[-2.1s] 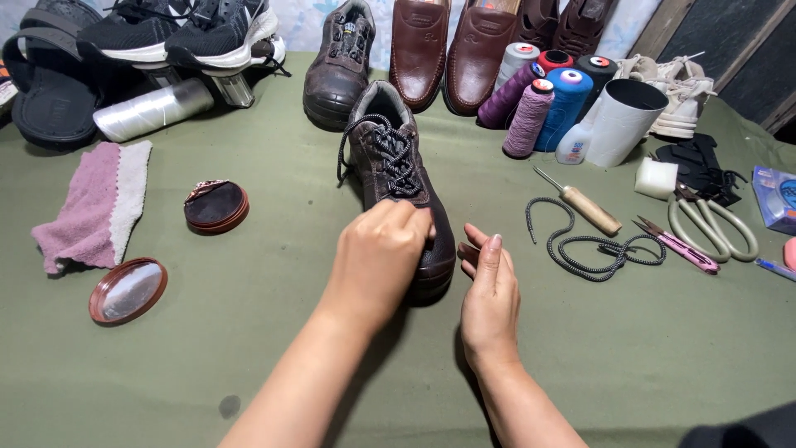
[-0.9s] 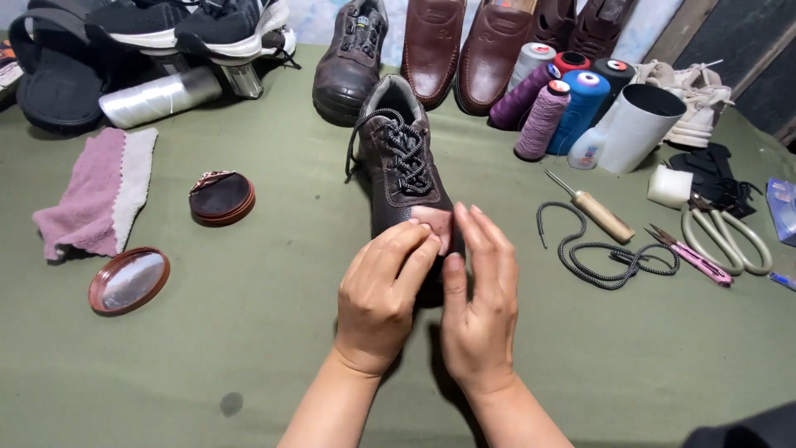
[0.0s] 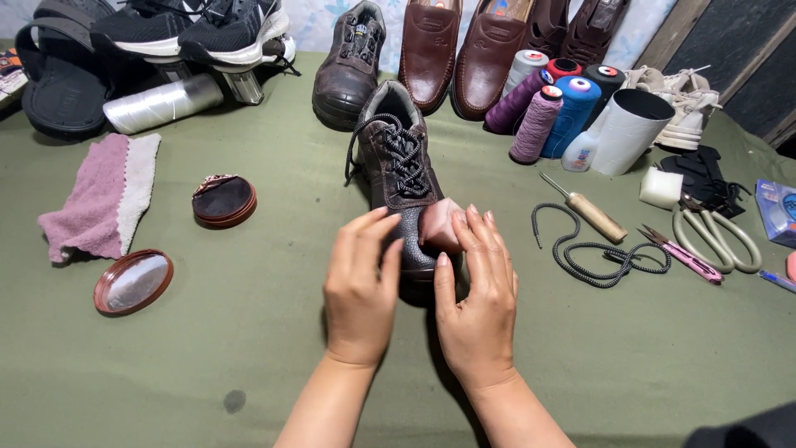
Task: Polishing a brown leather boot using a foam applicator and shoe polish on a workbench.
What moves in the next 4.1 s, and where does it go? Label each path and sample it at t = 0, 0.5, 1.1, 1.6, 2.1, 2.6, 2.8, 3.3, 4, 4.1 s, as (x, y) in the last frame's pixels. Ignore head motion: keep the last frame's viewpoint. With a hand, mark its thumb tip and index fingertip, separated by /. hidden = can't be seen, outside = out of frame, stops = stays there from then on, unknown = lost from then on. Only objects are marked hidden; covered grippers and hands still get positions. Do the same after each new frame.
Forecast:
pink polish-stained foam applicator: (440, 225) (439, 227) (434, 223) (436, 220) (419, 218) (441, 232) (445, 229) (442, 223) (481, 220) (474, 218)
left hand: (394, 239)/(396, 219) (391, 236)/(381, 222) (392, 240)/(372, 204) (375, 235)/(364, 205) (428, 284)/(377, 191) (427, 297)/(378, 195) (430, 298)/(377, 197) (427, 296)/(372, 194) (450, 300)/(355, 195) (446, 300)/(354, 195)
right hand: (447, 259)/(457, 218) (440, 261)/(447, 228) (419, 264)/(438, 217) (436, 247)/(447, 218) (404, 230)/(419, 208) (429, 241)/(443, 218) (432, 236)/(446, 216) (418, 233)/(460, 196) (463, 207)/(489, 208) (453, 206)/(482, 204)

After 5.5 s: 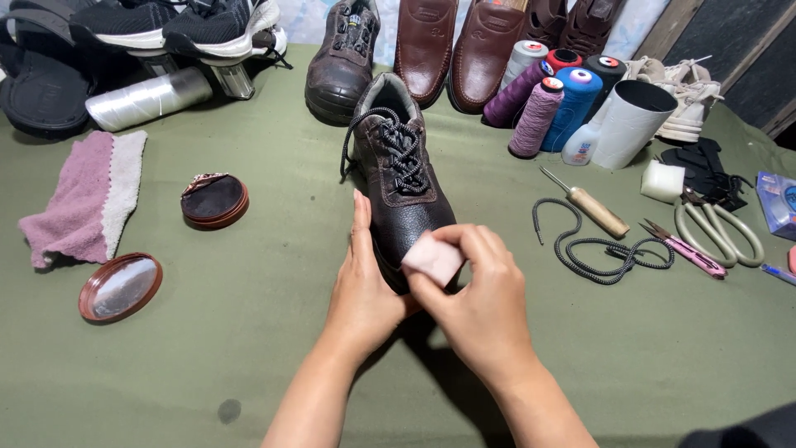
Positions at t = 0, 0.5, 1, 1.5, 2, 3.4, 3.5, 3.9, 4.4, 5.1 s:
pink polish-stained foam applicator: (433, 259) (473, 244) (469, 243) (416, 254) (431, 202) (453, 197) (473, 202) (421, 198) (411, 205) (437, 215)
left hand: (423, 287)/(355, 196) (448, 298)/(354, 194) (447, 295)/(353, 192) (418, 285)/(357, 195) (442, 292)/(356, 194) (450, 298)/(345, 191) (451, 300)/(347, 192) (443, 295)/(346, 193) (445, 292)/(342, 191) (451, 301)/(344, 190)
right hand: (416, 272)/(432, 249) (464, 258)/(472, 236) (453, 256)/(462, 233) (406, 272)/(406, 238) (418, 212)/(431, 187) (437, 189)/(455, 187) (461, 195)/(478, 196) (406, 213)/(428, 183) (401, 208)/(428, 205) (450, 202)/(452, 211)

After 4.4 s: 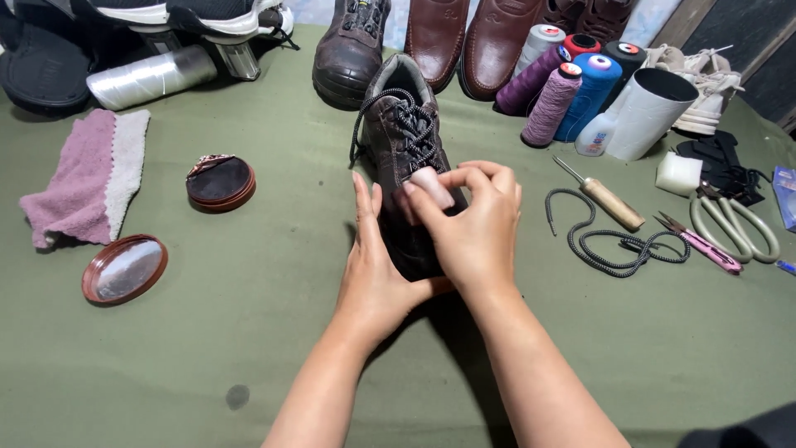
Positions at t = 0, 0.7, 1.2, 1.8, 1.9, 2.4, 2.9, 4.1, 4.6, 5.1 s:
pink polish-stained foam applicator: (423, 193) (447, 204) (446, 203) (440, 201) (441, 201) (449, 187) (438, 174) (443, 190) (446, 206) (445, 180)
left hand: (456, 283)/(352, 177) (462, 292)/(353, 176) (450, 286)/(361, 176) (447, 236)/(430, 192) (435, 224)/(434, 196) (441, 189)/(435, 195) (440, 178)/(436, 174) (443, 196)/(443, 188) (439, 202)/(440, 216) (445, 184)/(448, 183)
right hand: (412, 196)/(440, 193) (462, 191)/(463, 200) (424, 210)/(457, 191) (494, 223)/(486, 174) (486, 219)/(493, 173) (400, 281)/(468, 178) (398, 281)/(480, 175) (414, 271)/(474, 175) (477, 214)/(496, 175) (480, 211)/(496, 177)

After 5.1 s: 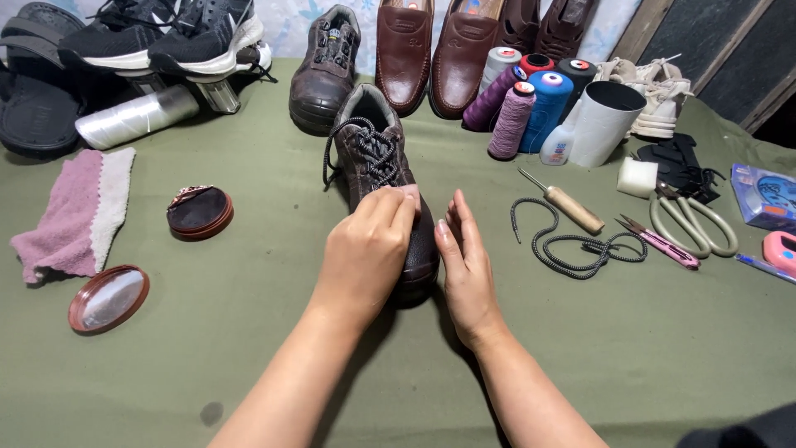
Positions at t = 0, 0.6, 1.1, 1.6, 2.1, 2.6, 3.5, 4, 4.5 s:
pink polish-stained foam applicator: (405, 200) (408, 216) (419, 207) (420, 205) (419, 204) (416, 193) (401, 232) (399, 218) (399, 231)
left hand: (405, 204)/(408, 203) (404, 216)/(409, 213) (417, 218)/(423, 199) (423, 226)/(429, 202) (424, 227)/(432, 204) (421, 206)/(429, 194) (407, 250)/(417, 237) (404, 218)/(407, 225) (390, 233)/(399, 240)
right hand: (440, 227)/(458, 194) (440, 226)/(453, 197) (440, 228)/(434, 199) (445, 225)/(434, 203) (445, 225)/(431, 205) (447, 225)/(433, 205) stops

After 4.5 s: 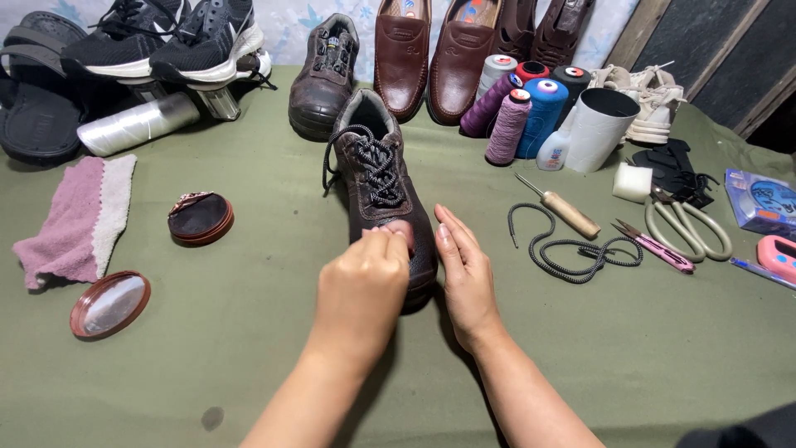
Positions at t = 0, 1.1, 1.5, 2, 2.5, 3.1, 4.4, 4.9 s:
pink polish-stained foam applicator: (397, 235) (399, 247) (423, 253) (429, 243) (403, 226) (398, 232) (389, 219) (386, 225)
left hand: (387, 236)/(396, 244) (376, 262)/(391, 245) (426, 257)/(437, 272) (431, 260)/(436, 241) (416, 272)/(416, 233) (394, 280)/(406, 242) (384, 256)/(382, 205) (374, 270)/(369, 220)
right hand: (440, 230)/(435, 208) (451, 228)/(437, 208) (455, 227)/(438, 208) (453, 229)/(434, 208) (427, 252)/(418, 209) (412, 257)/(397, 223) (397, 257)/(389, 220) (384, 269)/(376, 229)

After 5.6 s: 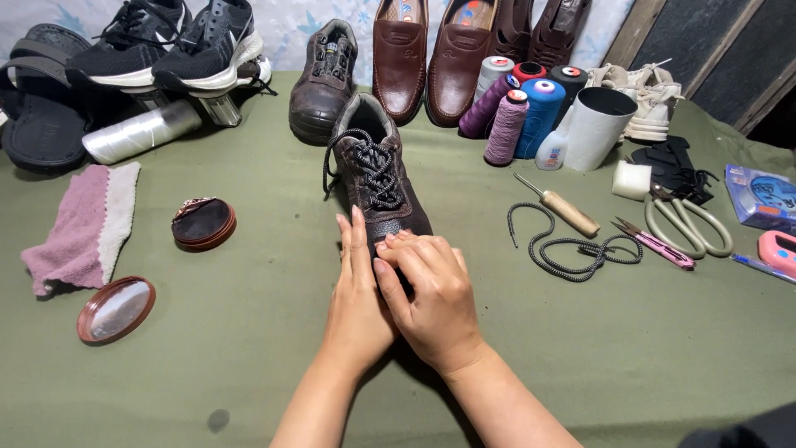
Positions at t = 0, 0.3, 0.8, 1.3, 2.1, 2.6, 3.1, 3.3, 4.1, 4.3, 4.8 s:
pink polish-stained foam applicator: (393, 243) (391, 242) (385, 249) (391, 251) (383, 261) (383, 260) (385, 255) (393, 252) (411, 250) (411, 264) (404, 270)
left hand: (394, 268)/(352, 211) (390, 269)/(360, 210) (406, 296)/(366, 213) (405, 291)/(358, 212) (383, 276)/(359, 212) (383, 279)/(358, 212) (385, 276)/(358, 211) (390, 278)/(354, 214) (420, 290)/(349, 212) (418, 296)/(352, 212) (412, 290)/(353, 214)
right hand: (381, 261)/(379, 257) (383, 259)/(379, 249) (377, 269)/(376, 256) (396, 264)/(390, 257) (387, 288)/(377, 277) (383, 287)/(374, 274) (387, 290)/(371, 271) (394, 288)/(376, 267) (398, 271)/(427, 227) (404, 283)/(421, 264) (396, 285)/(415, 276)

